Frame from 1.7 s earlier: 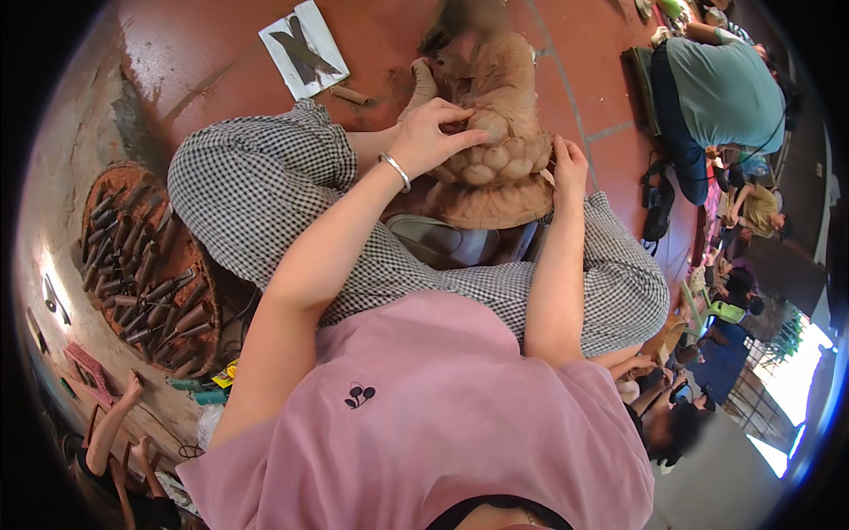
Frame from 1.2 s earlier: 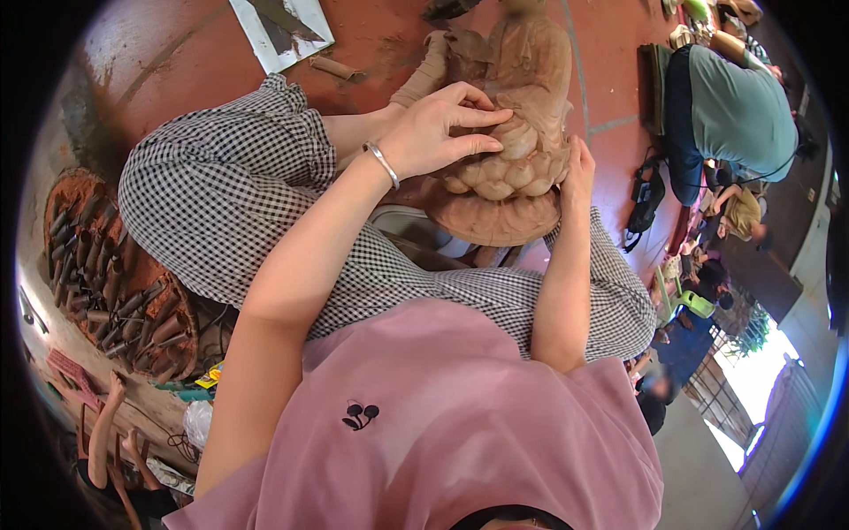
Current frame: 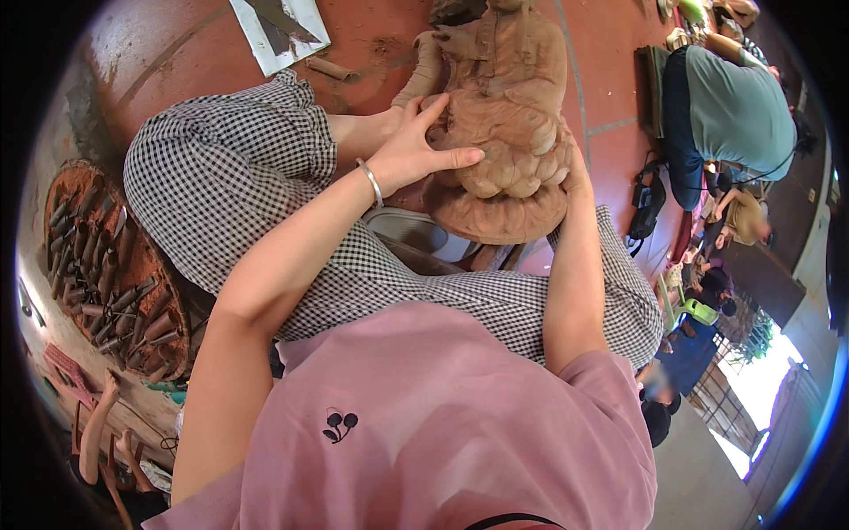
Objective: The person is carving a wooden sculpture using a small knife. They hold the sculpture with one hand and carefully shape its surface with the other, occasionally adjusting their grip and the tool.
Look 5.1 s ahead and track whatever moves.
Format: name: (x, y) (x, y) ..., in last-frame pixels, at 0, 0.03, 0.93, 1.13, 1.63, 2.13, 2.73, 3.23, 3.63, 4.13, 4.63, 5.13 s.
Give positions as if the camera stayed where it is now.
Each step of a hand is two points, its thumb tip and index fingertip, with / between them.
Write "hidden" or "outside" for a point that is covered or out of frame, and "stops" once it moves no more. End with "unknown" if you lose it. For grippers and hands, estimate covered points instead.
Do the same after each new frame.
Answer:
carved wooden Buddha statue: (501, 117) (501, 117) (505, 123) (507, 124) (494, 102) (492, 99) (493, 99) (495, 99) (492, 97) (521, 92) (493, 104) (492, 106)
long flat blade with rounded end: outside outside outside outside outside outside outside outside outside (631, 196) (617, 200) (597, 190)
short pointed blade with square end: (284, 20) (284, 20) (284, 20) (284, 20) (284, 20) (259, 8) (250, 11) (257, 23) stops
left hand: (477, 159)/(442, 97) (477, 161)/(441, 98) (500, 185)/(435, 101) (496, 180)/(442, 101) (375, 15)/(375, 21) (289, 23)/(264, 27) (257, 28)/(249, 26) (296, 26)/(283, 33) outside (565, 179)/(581, 167) (504, 233)/(541, 224) (502, 242)/(540, 227)
right hand: (560, 116)/(534, 114) (557, 116)/(531, 113) (580, 112)/(554, 114) (580, 118)/(559, 117) (551, 119)/(559, 99) (559, 115)/(558, 99) (555, 114)/(557, 97) (554, 114)/(556, 99) (547, 112)/(554, 100) (557, 170)/(569, 145) (566, 147)/(573, 147) (543, 152)/(552, 143)

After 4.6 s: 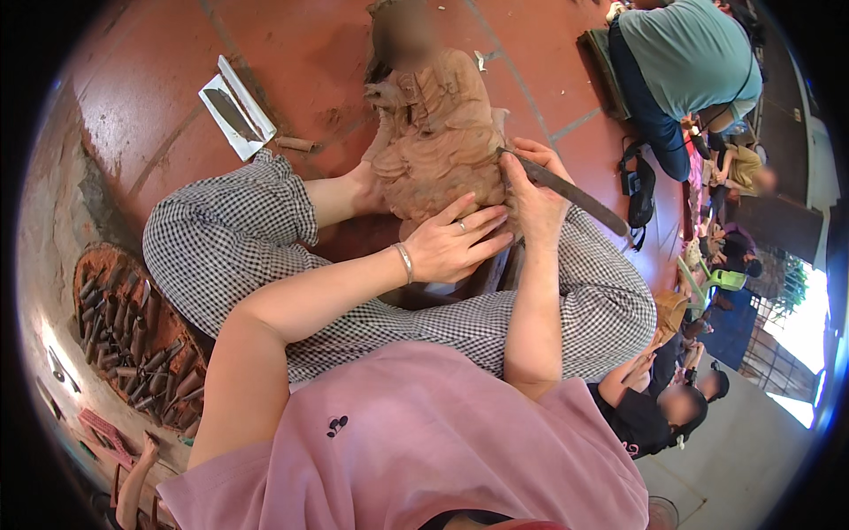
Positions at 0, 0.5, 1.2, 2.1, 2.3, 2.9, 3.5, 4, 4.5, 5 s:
long flat blade with rounded end: (568, 191) (542, 188) (572, 131) (561, 99) (558, 90) (561, 95) (534, 171) (559, 178) (522, 177) (563, 169)
right hand: (505, 158)/(513, 155) (485, 169)/(491, 159) (507, 142)/(510, 140) (502, 139)/(509, 136) (506, 121)/(509, 124) (507, 123)/(514, 132) (476, 157)/(491, 152) (485, 158)/(494, 157) (475, 158)/(485, 155) (491, 152)/(499, 149)

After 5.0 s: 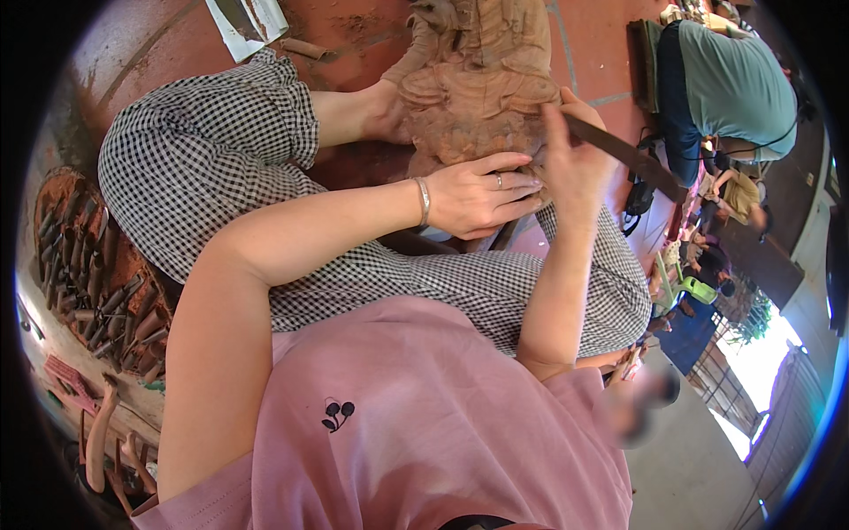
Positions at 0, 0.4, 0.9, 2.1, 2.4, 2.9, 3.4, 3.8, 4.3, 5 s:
carved wooden Buddha statue: (478, 85) (477, 86) (478, 86) (480, 79) (480, 59) stops
long flat blade with rounded end: (621, 152) (636, 155) (622, 167) (634, 204) (506, 196) (495, 193) (493, 226) (480, 219) (479, 195) (468, 193)
left hand: (500, 222)/(538, 205) (499, 222)/(536, 204) (499, 220)/(535, 205) (509, 223)/(540, 210) (538, 217)/(545, 168) (518, 174)/(531, 167) (521, 194)/(534, 185) (504, 196)/(524, 184) (505, 178)/(520, 172) (501, 179)/(517, 171)
right hand: (547, 108)/(555, 107) (556, 110)/(561, 110) (561, 109)/(560, 110) (581, 135)/(601, 140) (530, 157)/(555, 134) (527, 144)/(545, 123) (519, 152)/(539, 129) (509, 154)/(531, 130) (512, 148)/(537, 128) (501, 146)/(528, 127)

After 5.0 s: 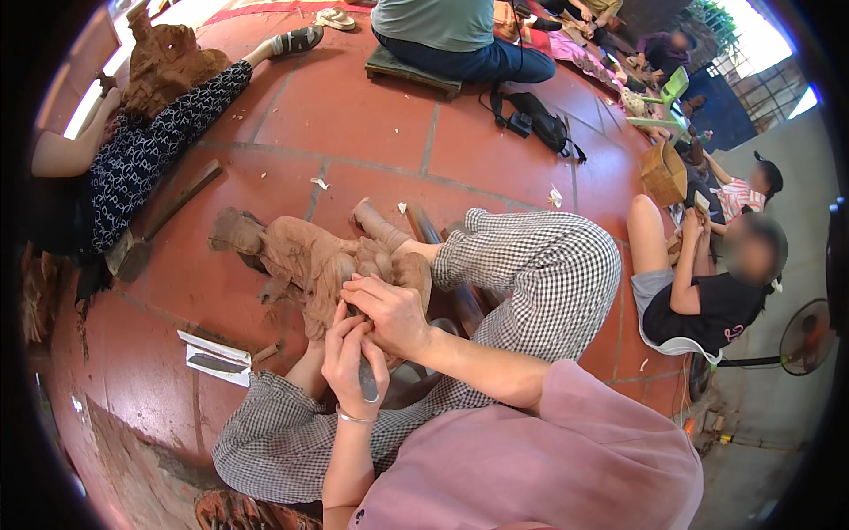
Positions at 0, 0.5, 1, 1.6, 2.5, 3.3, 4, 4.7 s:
carved wooden Buddha statue: (321, 268) (321, 268) (315, 274) (326, 277) (335, 282) stops
long flat blade with rounded end: (363, 364) (364, 375) (388, 270) (396, 215) (378, 205) (377, 211) (364, 216) (362, 206)
left hand: (366, 340)/(367, 327) (365, 346)/(367, 334) (375, 324)/(354, 296) (376, 322)/(362, 296) (377, 331)/(368, 307) (381, 331)/(372, 307) (386, 335)/(378, 316) (384, 332)/(379, 309)
right hand: (358, 319)/(351, 295) (358, 322)/(350, 302) (349, 279)/(351, 269) (349, 262)/(350, 259) (345, 252)/(345, 247) (357, 250)/(355, 247) (356, 259)/(349, 259) (340, 250)/(351, 249)

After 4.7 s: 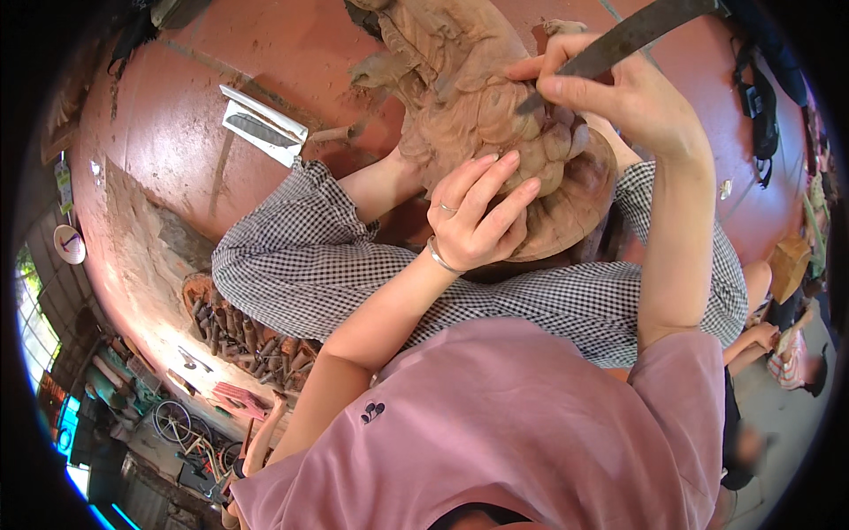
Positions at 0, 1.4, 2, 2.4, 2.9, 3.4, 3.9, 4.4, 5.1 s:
carved wooden Buddha statue: (478, 106) (465, 82) stops
long flat blade with rounded end: (613, 46) (509, 246) (498, 265) (499, 271) (376, 149) (246, 106) (271, 113) stops
left hand: (509, 202)/(529, 181) (512, 237)/(526, 217) (508, 236)/(525, 223) (517, 252)/(523, 233) (387, 165)/(391, 145) (261, 106)/(265, 99) (279, 122)/(273, 132) (265, 137)/(264, 137) (287, 112)/(279, 125)
right hand: (541, 78)/(553, 84) (533, 179)/(527, 148) (529, 183)/(527, 156) (523, 193)/(515, 165) (472, 221)/(465, 210) (483, 193)/(474, 182) (480, 190)/(471, 179) (480, 189)/(473, 181) (482, 180)/(478, 170)

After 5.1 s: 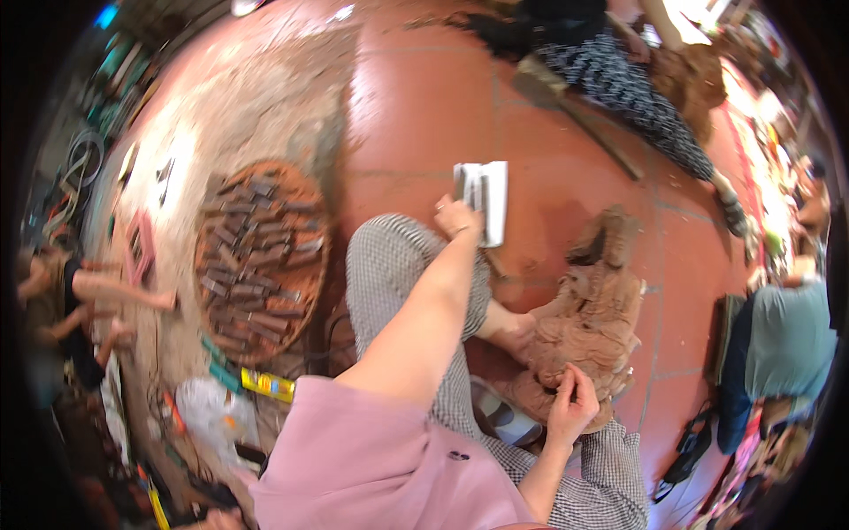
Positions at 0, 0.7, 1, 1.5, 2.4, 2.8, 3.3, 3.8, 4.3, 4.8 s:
short pointed blade with square end: (459, 185) (462, 160) (366, 145) (252, 225) (596, 388) (625, 354) (615, 343) (623, 365) (618, 370) (617, 348)
wooden-handled flared chisel: hidden hidden hidden (238, 232) (569, 416) (649, 449) (646, 439) (642, 437) stops
left hand: (478, 213)/(462, 210) (467, 155)/(462, 160) (364, 123)/(375, 127) (250, 232)/(239, 243) (594, 406)/(577, 417) (627, 327)/(642, 335) (615, 309)/(633, 321) (623, 360)/(632, 359) (623, 363)/(632, 358) (626, 326)/(628, 329)
right hand: (568, 374)/(570, 368) (581, 368)/(583, 361) (582, 367)/(585, 360) (583, 369)/(584, 362) (605, 412)/(634, 370) (645, 439)/(648, 422) (637, 430)/(639, 415) (634, 429)/(635, 415) stops

